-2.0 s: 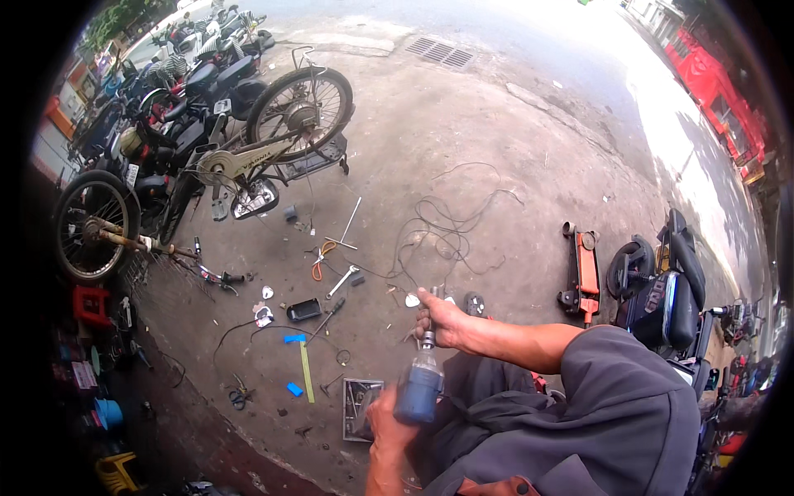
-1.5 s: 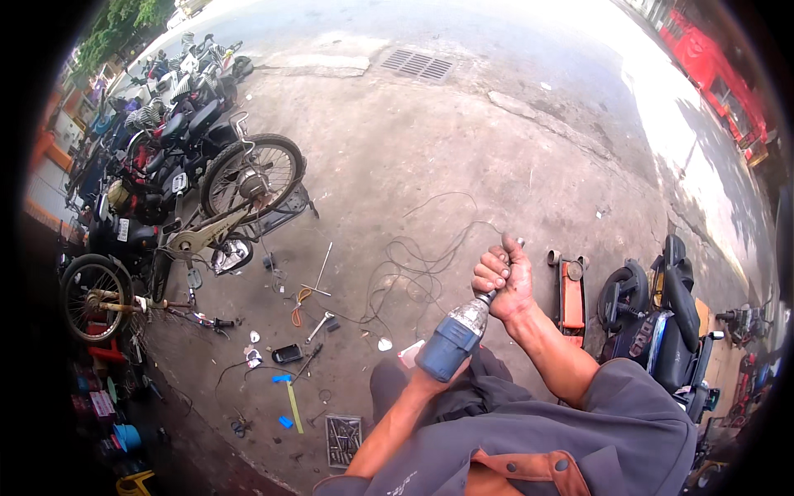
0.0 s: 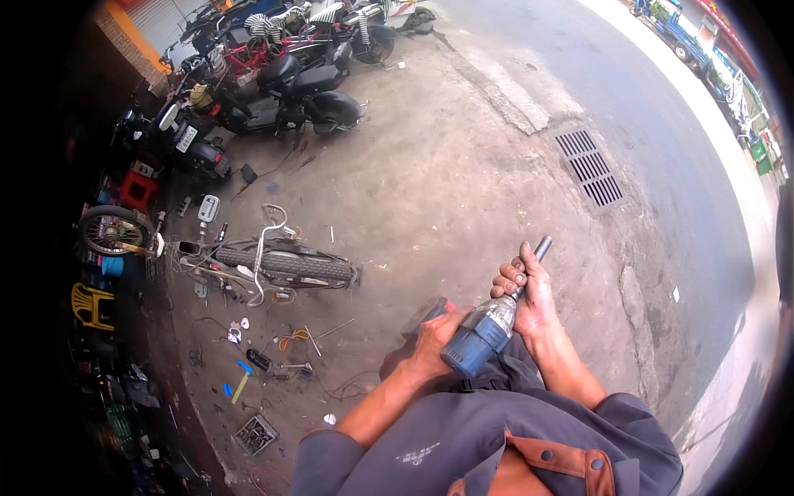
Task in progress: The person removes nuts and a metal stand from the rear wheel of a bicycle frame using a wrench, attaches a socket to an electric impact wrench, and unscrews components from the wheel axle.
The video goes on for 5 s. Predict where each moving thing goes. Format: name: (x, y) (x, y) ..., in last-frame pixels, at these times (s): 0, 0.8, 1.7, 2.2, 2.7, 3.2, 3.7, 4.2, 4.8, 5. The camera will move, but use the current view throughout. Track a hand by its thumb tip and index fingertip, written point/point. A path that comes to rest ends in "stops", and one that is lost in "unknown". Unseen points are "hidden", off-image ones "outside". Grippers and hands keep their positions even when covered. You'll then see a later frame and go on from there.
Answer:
blue cordless impact wrench with long socket: (481, 335) (399, 159) (339, 151) (331, 177) (321, 181) (311, 183) (317, 181) (307, 181) (326, 177) (309, 181)
left hand: (478, 343)/(476, 311) (417, 176)/(397, 159) (354, 155)/(346, 164) (335, 172)/(335, 185) (327, 183)/(330, 195) (326, 179)/(324, 194) (322, 182)/(328, 192) (295, 183)/(303, 191) (310, 180)/(320, 189) (292, 182)/(299, 194)
right hand: (531, 242)/(527, 269) (378, 99)/(386, 110) (290, 166)/(296, 165) (304, 214)/(312, 213) (302, 220)/(309, 217) (296, 220)/(305, 217) (302, 221)/(309, 217) (257, 246)/(252, 255) (272, 244)/(274, 250) (270, 244)/(271, 250)

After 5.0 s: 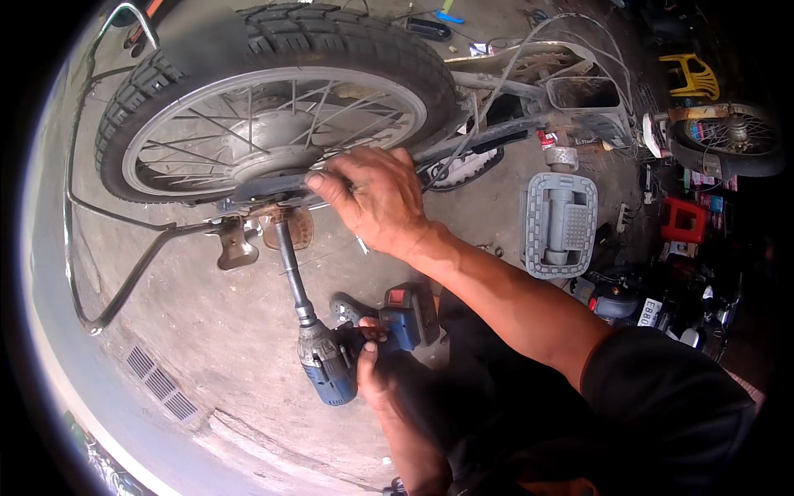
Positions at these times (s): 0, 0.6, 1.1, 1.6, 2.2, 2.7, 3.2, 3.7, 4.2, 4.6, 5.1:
blue cordless impact wrench with long socket: (328, 360) (332, 367) (326, 372) (320, 366) (334, 401) (329, 425) outside outside hidden hidden hidden
left hand: (371, 348)/(355, 323) (363, 345)/(337, 335) (369, 352)/(355, 341) (360, 366)/(346, 337) (376, 397)/(362, 368) (366, 418)/(352, 392) outside/(318, 475) (240, 485)/(211, 467) (116, 413)/(100, 391) (52, 315)/(45, 289) (62, 218)/(65, 203)
right hand: (310, 189)/(331, 177) (314, 186)/(334, 176) (314, 188)/(331, 180) (314, 186)/(333, 178) (310, 221)/(313, 229) (298, 185)/(290, 197) (226, 447)/(231, 437) (131, 466)/(148, 473) unknown

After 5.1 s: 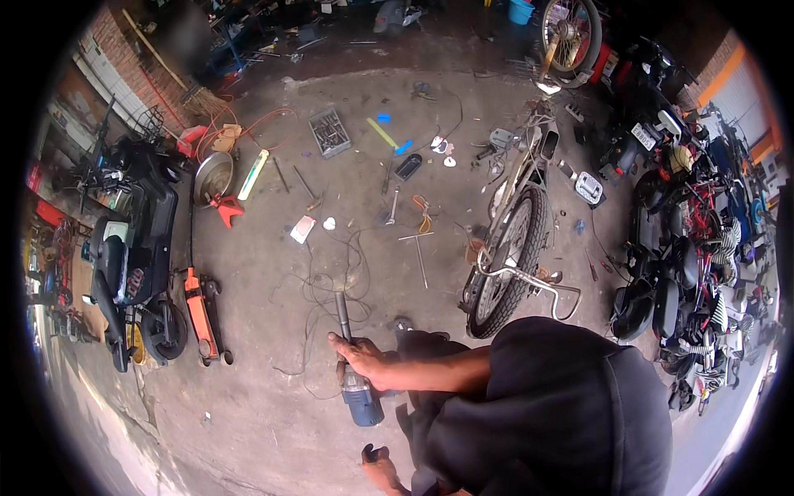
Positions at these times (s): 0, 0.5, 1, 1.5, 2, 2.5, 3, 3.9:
blue cordless impact wrench with long socket: (360, 396) (327, 266) (358, 169) (369, 109) (360, 112) (367, 136) (340, 96) hidden
left hand: (382, 452)/(370, 446) (317, 378)/(314, 375) (229, 266)/(229, 262) (233, 202)/(234, 201) (253, 133)/(253, 132) (267, 124)/(268, 124) (281, 100)/(281, 101) (266, 86)/(268, 85)
right hand: (331, 339)/(336, 355) (327, 213)/(327, 239) (402, 139)/(393, 158) (410, 96)/(397, 107) (383, 104)/(378, 113) (384, 129)/(381, 137) (345, 93)/(352, 99) (364, 31)/(365, 37)

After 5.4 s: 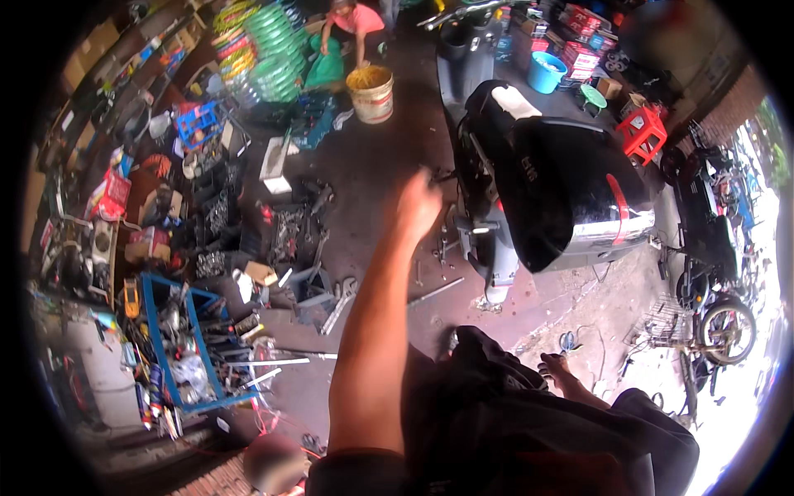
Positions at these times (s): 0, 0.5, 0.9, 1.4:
left hand: (430, 196)/(420, 183) (334, 383)/(332, 384) (308, 349)/(306, 347) (308, 310)/(307, 309)
right hand: (540, 354)/(539, 359) (489, 309)/(491, 316) (430, 251)/(433, 256) (444, 213)/(448, 221)

